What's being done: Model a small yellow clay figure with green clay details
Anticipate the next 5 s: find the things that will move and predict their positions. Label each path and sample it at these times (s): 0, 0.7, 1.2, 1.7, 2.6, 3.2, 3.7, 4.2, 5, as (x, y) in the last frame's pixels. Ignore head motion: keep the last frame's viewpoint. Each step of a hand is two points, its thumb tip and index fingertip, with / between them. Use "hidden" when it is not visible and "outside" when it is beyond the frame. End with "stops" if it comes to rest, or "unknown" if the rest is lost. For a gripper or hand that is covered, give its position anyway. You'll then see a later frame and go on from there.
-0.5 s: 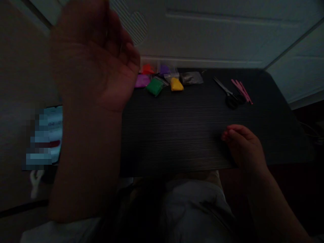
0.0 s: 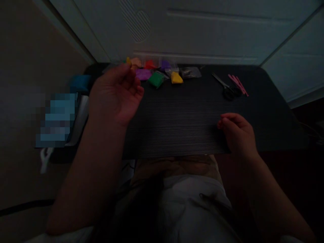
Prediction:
small yellow and green clay figure: (129, 61) (121, 68) (99, 55) (75, 90) (91, 109) (90, 107) (90, 109) (91, 108) (88, 108)
left hand: (127, 70)/(128, 68) (121, 76)/(117, 74) (103, 66)/(94, 60) (79, 96)/(71, 90) (91, 113)/(89, 110) stops
right hand: (224, 120)/(223, 116) (226, 119)/(225, 115) (226, 118)/(225, 115) (203, 120)/(201, 118) (137, 104)/(136, 106) (214, 98)/(215, 96) (145, 184)/(144, 167) (213, 126)/(209, 123) (117, 108)/(117, 108)

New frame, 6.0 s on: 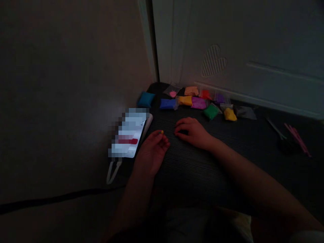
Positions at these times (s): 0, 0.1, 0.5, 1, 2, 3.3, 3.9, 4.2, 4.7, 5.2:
small yellow and green clay figure: (163, 132) (162, 132) (165, 132) (269, 90) outside hidden outside outside outside outside
left hand: (162, 136)/(161, 132) (162, 136)/(161, 132) (164, 135)/(163, 131) (270, 95)/(269, 88) outside unknown
right hand: (177, 135)/(175, 134) (178, 135)/(176, 134) (182, 129)/(180, 130) (299, 99)/(287, 99) unknown

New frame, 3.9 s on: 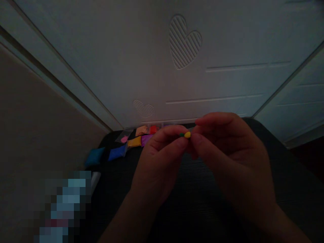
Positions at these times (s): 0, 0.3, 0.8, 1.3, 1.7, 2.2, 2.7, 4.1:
small yellow and green clay figure: (187, 135) (187, 135) (186, 132) (178, 126) (180, 130) (183, 132) (175, 127) (178, 163)
tiny green clay piece: hidden hidden (190, 134) (182, 128) (186, 130) (186, 131) (185, 132) (211, 120)
left hand: (187, 140)/(188, 132) (187, 141)/(189, 133) (186, 137)/(186, 130) (179, 131)/(182, 126) (181, 136)/(181, 127) (183, 137)/(182, 129) (178, 133)/(178, 126) (174, 164)/(176, 161)
right hand: (196, 140)/(199, 125) (196, 139)/(199, 125) (202, 135)/(202, 123) (194, 137)/(194, 122) (187, 142)/(184, 127) (190, 138)/(187, 130) (190, 135)/(188, 131) (214, 120)/(215, 119)

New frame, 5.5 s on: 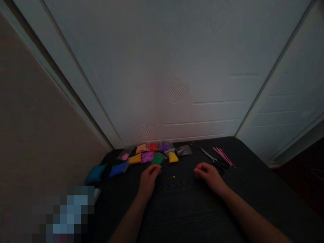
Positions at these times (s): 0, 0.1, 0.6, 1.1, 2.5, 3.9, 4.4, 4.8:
right hand: (195, 171)/(195, 173) (194, 173)/(195, 175) (189, 183)/(190, 183) (190, 179)/(190, 178) (196, 187)/(192, 176) (190, 230)/(182, 214) (194, 181)/(194, 177) (193, 179)/(193, 179)

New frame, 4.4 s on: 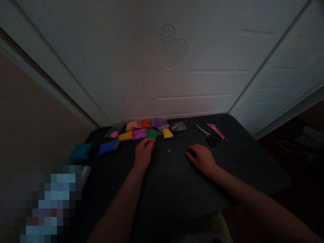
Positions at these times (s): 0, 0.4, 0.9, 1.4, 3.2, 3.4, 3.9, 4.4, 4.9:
left hand: (154, 141)/(156, 142) (153, 140)/(155, 142) (153, 140)/(155, 142) (153, 140)/(155, 143) (144, 137)/(144, 138) stops

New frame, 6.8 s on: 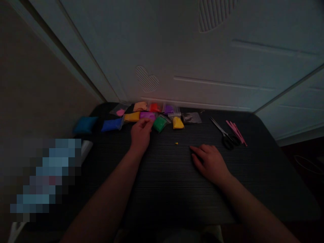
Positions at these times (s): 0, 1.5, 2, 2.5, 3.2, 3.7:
right hand: (194, 156)/(190, 148) (193, 150)/(190, 149) (203, 144)/(202, 140) (205, 143)/(206, 144) (205, 143)/(205, 145) (205, 144)/(204, 148)

